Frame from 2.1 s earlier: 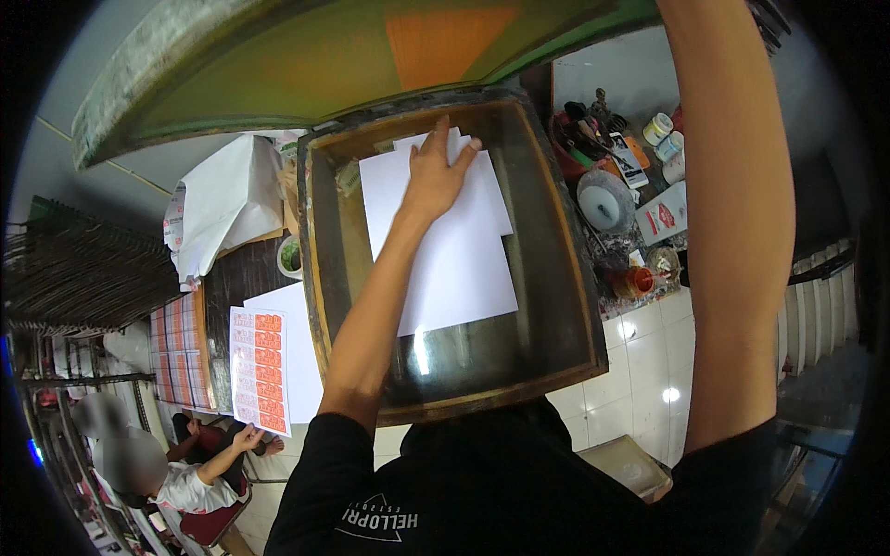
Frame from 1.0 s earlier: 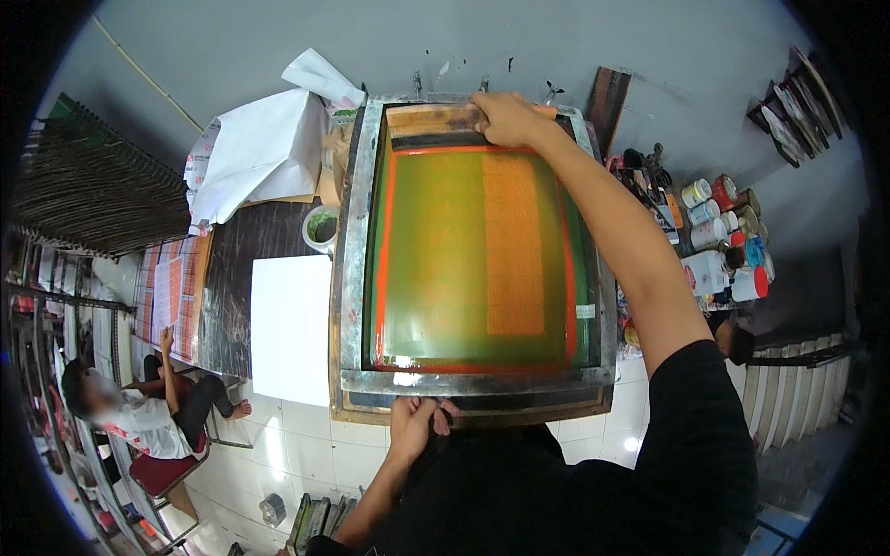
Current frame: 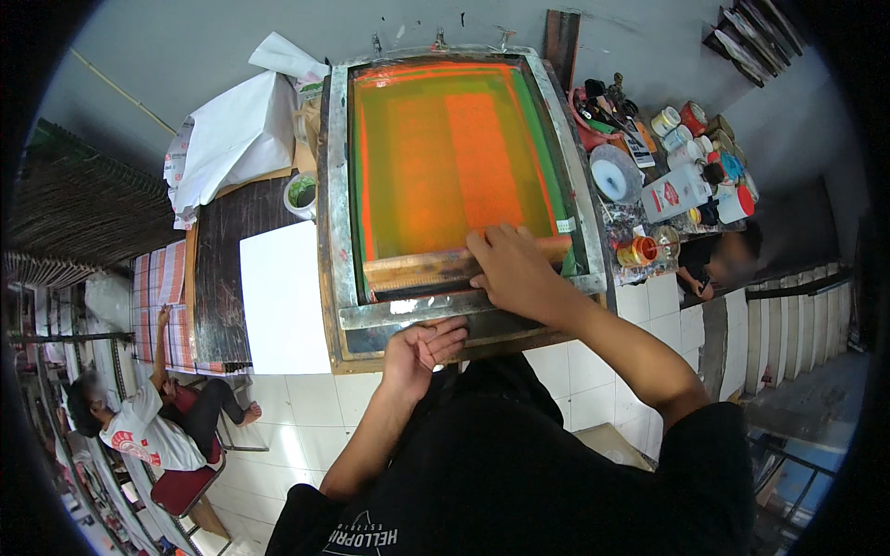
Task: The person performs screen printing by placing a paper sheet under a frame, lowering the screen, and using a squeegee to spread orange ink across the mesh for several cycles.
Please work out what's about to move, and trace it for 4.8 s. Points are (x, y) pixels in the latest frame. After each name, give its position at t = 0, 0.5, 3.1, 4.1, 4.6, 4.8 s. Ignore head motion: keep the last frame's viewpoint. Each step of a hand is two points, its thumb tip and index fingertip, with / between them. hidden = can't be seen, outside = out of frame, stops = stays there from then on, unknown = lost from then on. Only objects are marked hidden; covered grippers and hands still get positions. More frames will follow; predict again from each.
metal screen printing frame with green mesh: (456, 181) (453, 185) hidden hidden outside outside
wooden squeegee: (467, 267) (450, 155) hidden hidden hidden hidden
white paper sheet: hidden hidden (313, 276) (242, 324) stops
white paper sheet: (282, 299) (282, 299) (282, 299) (344, 290) (420, 221) (437, 209)
left hand: (431, 330)/(451, 316) (429, 342)/(454, 339) (238, 325)/(239, 322) (384, 354)/(375, 321) (465, 173)/(444, 138) unknown
right hand: (478, 278)/(477, 250) (460, 165)/(460, 143) unknown

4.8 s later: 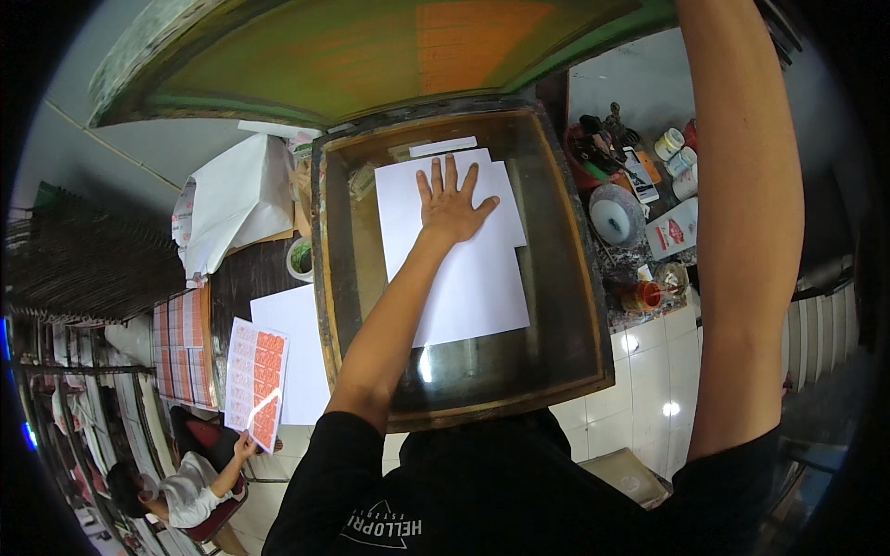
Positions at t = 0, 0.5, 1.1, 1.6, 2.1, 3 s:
metal screen printing frame with green mesh: (403, 53) (448, 85) (450, 248) (449, 249) (442, 255) (447, 248)
wooden squeegee: hidden (326, 1) (427, 111) (435, 162) (458, 309) (436, 205)
white paper sheet: (430, 278) (481, 255) hidden hidden hidden hidden
right hand: outside outside (430, 114)/(428, 95) (444, 165)/(443, 147) (475, 320)/(475, 296) (446, 215)/(443, 195)

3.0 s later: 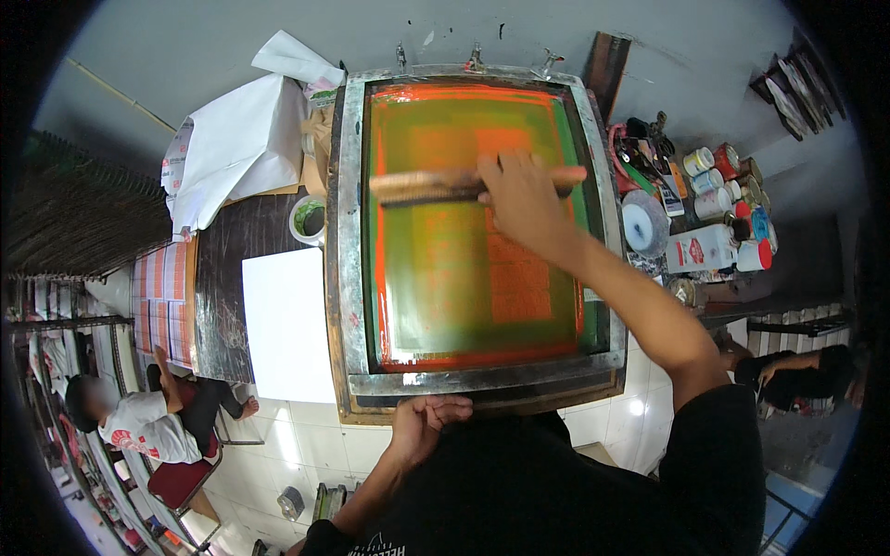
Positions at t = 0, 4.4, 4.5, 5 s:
metal screen printing frame with green mesh: (476, 229) (557, 17) (595, 59) (486, 229)
wooden squeegee: (477, 183) hidden hidden (492, 67)
white paper sheet: (286, 324) (484, 235) (526, 249) hidden
left hand: (433, 396)/(456, 398) (545, 160)/(512, 112) (574, 146)/(541, 93) (448, 391)/(460, 400)

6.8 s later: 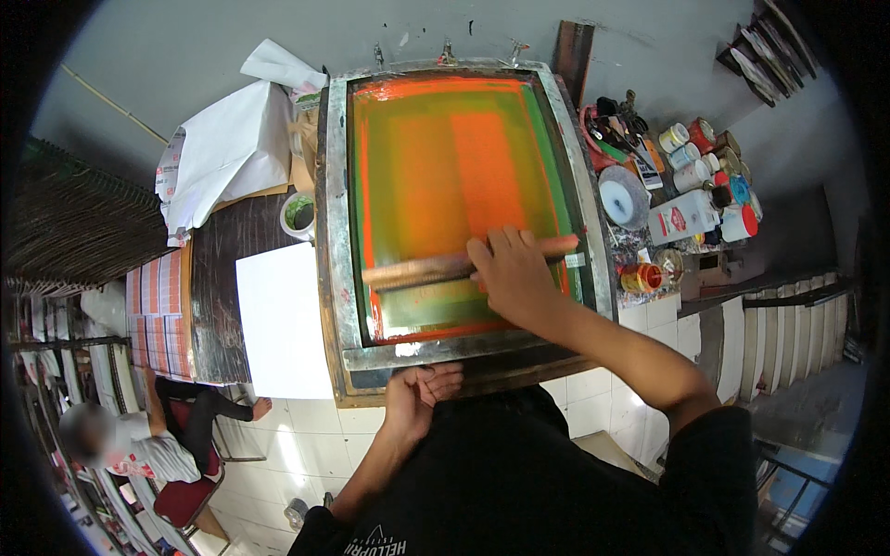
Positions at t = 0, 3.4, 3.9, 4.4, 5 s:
wooden squeegee: (470, 264) hidden hidden hidden (472, 50)
white paper sheet: (282, 322) (349, 332) (453, 227) (463, 211) hidden
left hand: (429, 371)/(448, 363) (393, 354)/(363, 310) (501, 187)/(475, 146) (523, 143)/(486, 105) (450, 367)/(461, 377)

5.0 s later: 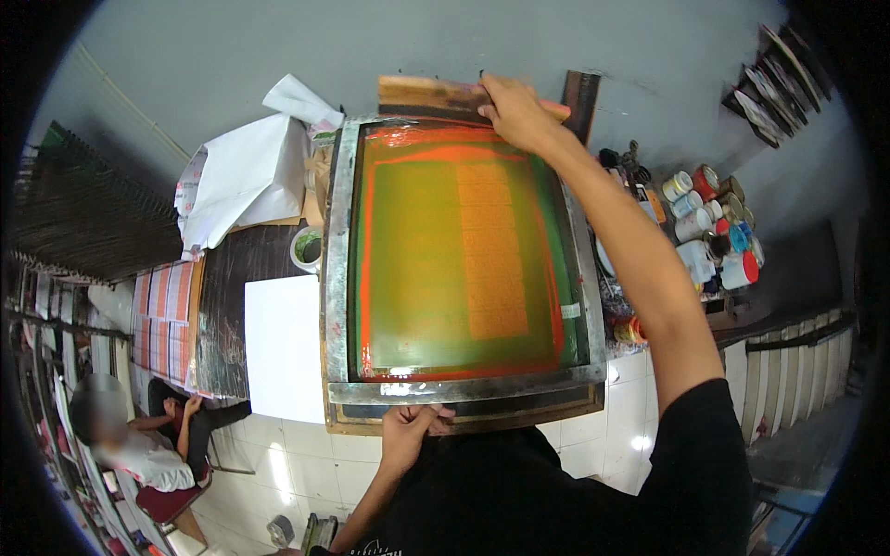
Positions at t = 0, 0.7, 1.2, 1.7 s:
wooden squeegee: (473, 101) (465, 158) (469, 345) (459, 350)
left hand: (433, 405)/(444, 416) (434, 405)/(441, 417) (433, 396)/(441, 405) (418, 402)/(437, 393)
right hand: (481, 105)/(486, 90) (471, 165)/(472, 144) (483, 350)/(483, 333) (469, 360)/(470, 335)

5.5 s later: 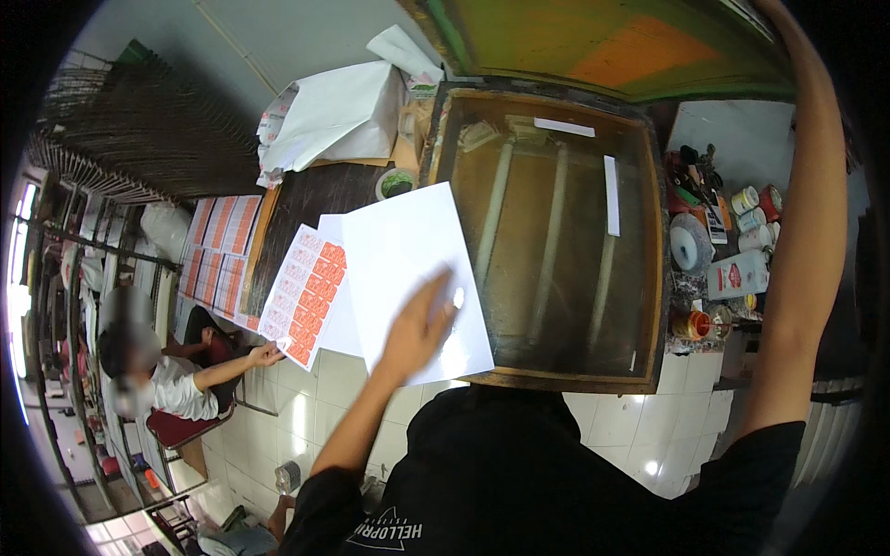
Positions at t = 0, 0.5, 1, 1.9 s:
metal screen printing frame with green mesh: hidden (595, 28) (578, 116) (548, 222)
white paper sheet: (417, 285) (550, 224) (566, 216) hidden
left hand: (457, 308)/(446, 274) (586, 199)/(575, 162) (606, 159)/(587, 125) (482, 351)/(502, 346)

